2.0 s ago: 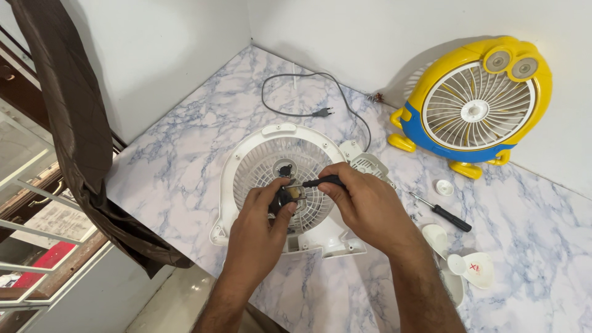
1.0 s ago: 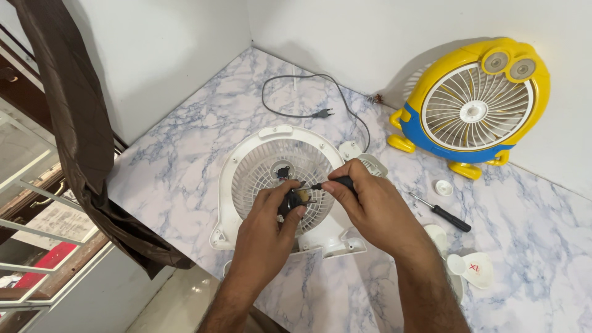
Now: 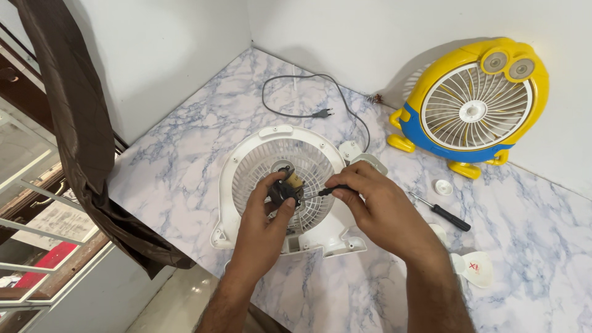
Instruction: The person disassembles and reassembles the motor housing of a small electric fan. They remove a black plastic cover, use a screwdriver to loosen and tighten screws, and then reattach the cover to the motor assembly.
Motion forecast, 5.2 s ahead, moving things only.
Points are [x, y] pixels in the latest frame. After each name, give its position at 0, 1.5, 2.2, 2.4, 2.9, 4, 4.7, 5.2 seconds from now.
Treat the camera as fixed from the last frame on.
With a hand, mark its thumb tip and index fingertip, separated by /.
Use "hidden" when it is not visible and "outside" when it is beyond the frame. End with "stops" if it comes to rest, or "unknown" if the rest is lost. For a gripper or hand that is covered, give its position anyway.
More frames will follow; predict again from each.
small fan motor with black bracket and yellow coil: [287, 190] [285, 189] [289, 187] [289, 187] [288, 188] [302, 192] [307, 194] [308, 193]
short black-handled screwdriver: [331, 191] [330, 196] [329, 194] [329, 196] [331, 197] [370, 229] [377, 236] [377, 236]
left hand: [292, 201]/[284, 176] [293, 204]/[284, 178] [298, 200]/[287, 174] [297, 201]/[287, 173] [296, 202]/[286, 176] [298, 214]/[288, 187] [310, 214]/[297, 191] [313, 211]/[298, 191]
right hand: [335, 195]/[328, 186] [326, 195]/[334, 192] [328, 202]/[331, 189] [328, 205]/[335, 197] [325, 201]/[331, 197] [371, 240]/[372, 223] [409, 216]/[408, 205] [445, 216]/[439, 200]

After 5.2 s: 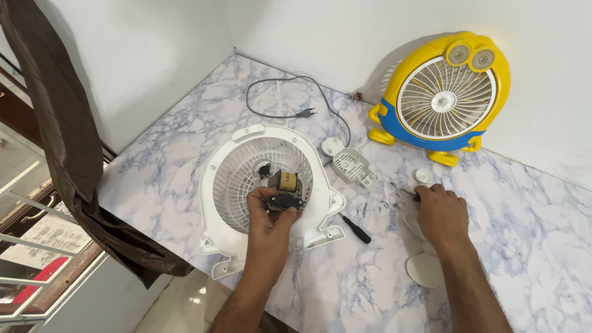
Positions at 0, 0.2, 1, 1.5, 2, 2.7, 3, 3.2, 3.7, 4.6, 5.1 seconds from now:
small fan motor with black bracket and yellow coil: [286, 192] [286, 192] [275, 195] [277, 200] [277, 199] [273, 199] [271, 199] [271, 199] [274, 199] stops
long black-handled screwdriver: [417, 196] [417, 194] [345, 202] [317, 179] stops
left hand: [292, 209]/[276, 191] [292, 210]/[276, 192] [276, 201]/[268, 180] [280, 206]/[273, 182] [279, 206]/[274, 184] [274, 206]/[270, 186] [272, 206]/[269, 185] [273, 205]/[269, 185] [277, 207]/[272, 185] stops
right hand: [424, 207]/[418, 192] [420, 199]/[420, 188] [348, 211]/[353, 189] [328, 176]/[341, 140] [326, 177]/[338, 144] [322, 183]/[337, 153] [320, 184]/[339, 157] [319, 185]/[342, 163] [313, 190]/[333, 145] [309, 191]/[335, 155] [315, 195]/[337, 149]

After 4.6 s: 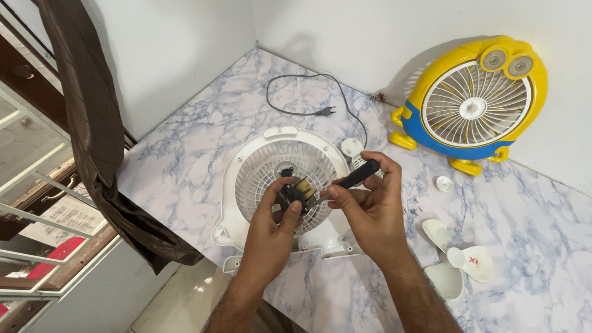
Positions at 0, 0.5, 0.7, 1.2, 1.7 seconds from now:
right hand: [336, 190]/[364, 155] [343, 194]/[369, 149] [343, 195]/[367, 153] [336, 195]/[366, 156] [336, 190]/[373, 146]

